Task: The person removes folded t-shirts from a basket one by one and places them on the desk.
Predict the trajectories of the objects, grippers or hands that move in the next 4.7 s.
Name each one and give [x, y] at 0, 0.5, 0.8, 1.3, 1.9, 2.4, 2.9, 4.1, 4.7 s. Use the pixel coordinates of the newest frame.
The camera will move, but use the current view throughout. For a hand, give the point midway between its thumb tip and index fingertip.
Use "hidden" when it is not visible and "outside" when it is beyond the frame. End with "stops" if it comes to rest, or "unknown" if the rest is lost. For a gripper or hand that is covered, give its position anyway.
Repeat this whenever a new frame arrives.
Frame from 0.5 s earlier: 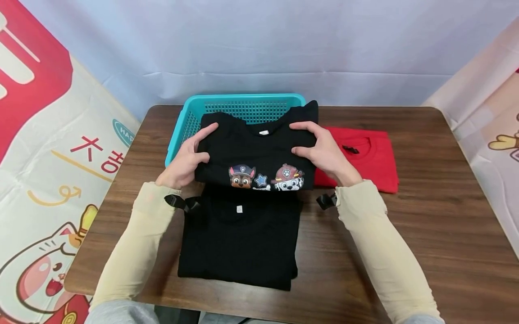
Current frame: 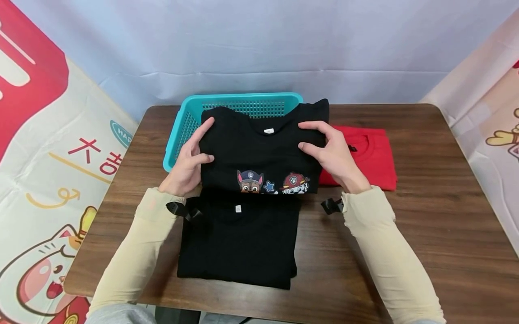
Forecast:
black t-shirt with Paw Patrol print: [264, 154] [271, 162] [274, 165] [292, 166] [328, 182] [364, 206] [379, 232] [376, 245] [378, 244]
left hand: [220, 138] [231, 140] [232, 145] [244, 147] [276, 161] [302, 188] [319, 214] [329, 214] [330, 220]
right hand: [305, 133] [315, 134] [320, 137] [347, 143] [393, 162] [435, 186] [448, 215] [431, 220] [426, 217]

